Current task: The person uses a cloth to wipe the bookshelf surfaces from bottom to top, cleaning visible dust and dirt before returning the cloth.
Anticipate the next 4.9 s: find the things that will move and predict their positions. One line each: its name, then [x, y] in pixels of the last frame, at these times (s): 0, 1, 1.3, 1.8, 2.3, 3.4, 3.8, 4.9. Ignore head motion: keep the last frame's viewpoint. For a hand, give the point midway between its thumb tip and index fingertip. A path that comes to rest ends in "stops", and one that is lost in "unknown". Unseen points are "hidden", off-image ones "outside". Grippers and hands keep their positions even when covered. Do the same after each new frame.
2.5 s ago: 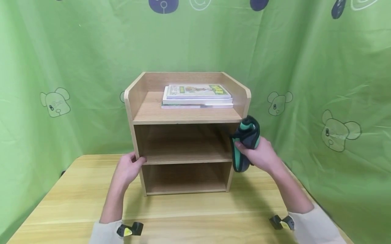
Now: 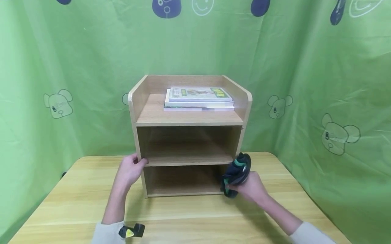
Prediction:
green and dark gray cloth: [235, 175] [247, 145] [239, 168] [232, 177] [237, 181] [256, 128] [248, 152] [240, 187]
right hand: [239, 180] [248, 151] [243, 173] [232, 174] [244, 173] [257, 124] [251, 148] [246, 178]

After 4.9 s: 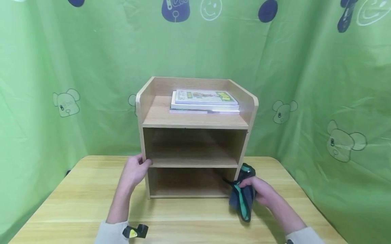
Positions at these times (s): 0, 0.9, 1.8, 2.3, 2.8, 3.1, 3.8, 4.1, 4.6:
green and dark gray cloth: [243, 192] [261, 135] [256, 146] [243, 181] [238, 193] [240, 198] [239, 207] [204, 207] [184, 209]
right hand: [249, 183] [263, 127] [257, 144] [247, 174] [242, 189] [244, 192] [242, 204] [217, 210] [190, 210]

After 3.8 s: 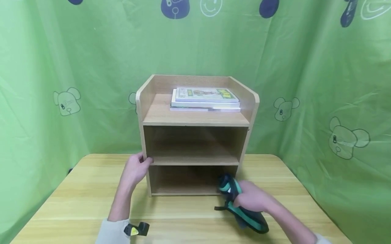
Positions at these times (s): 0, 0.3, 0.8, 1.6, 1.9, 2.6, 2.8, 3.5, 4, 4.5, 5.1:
green and dark gray cloth: [241, 205] [205, 205] [185, 207] [189, 212] stops
left hand: [162, 159] [162, 160] [162, 156] [162, 156] [162, 157] [163, 157] [163, 158] [162, 158] [163, 158] [162, 156] [158, 171]
right hand: [243, 202] [219, 208] [191, 208] [188, 211] [187, 209] [198, 180] [207, 169] [257, 140] [249, 148] [243, 154] [242, 155]

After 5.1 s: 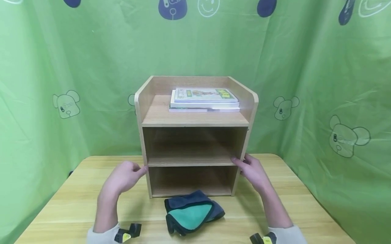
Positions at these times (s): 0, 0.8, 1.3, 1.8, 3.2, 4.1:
green and dark gray cloth: [192, 213] [196, 213] [198, 212] [198, 213] [118, 149] [138, 176]
left hand: [158, 172] [215, 206] [212, 209] [213, 210] [129, 143] [154, 166]

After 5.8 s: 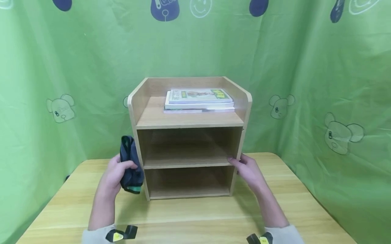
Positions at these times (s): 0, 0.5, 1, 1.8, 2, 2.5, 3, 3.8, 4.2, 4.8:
green and dark gray cloth: [131, 165] [123, 130] [120, 108] [125, 139] [128, 151] [135, 179] [137, 191] [127, 155] [120, 119] [126, 131]
left hand: [147, 162] [139, 125] [136, 106] [140, 136] [143, 147] [149, 173] [152, 184] [143, 149] [136, 115] [143, 132]

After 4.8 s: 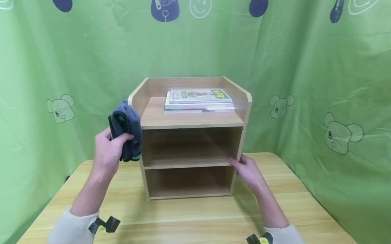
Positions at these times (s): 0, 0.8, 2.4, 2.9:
green and dark gray cloth: [126, 131] [136, 184] [87, 190] hidden
left hand: [143, 132] [150, 180] [110, 183] unknown

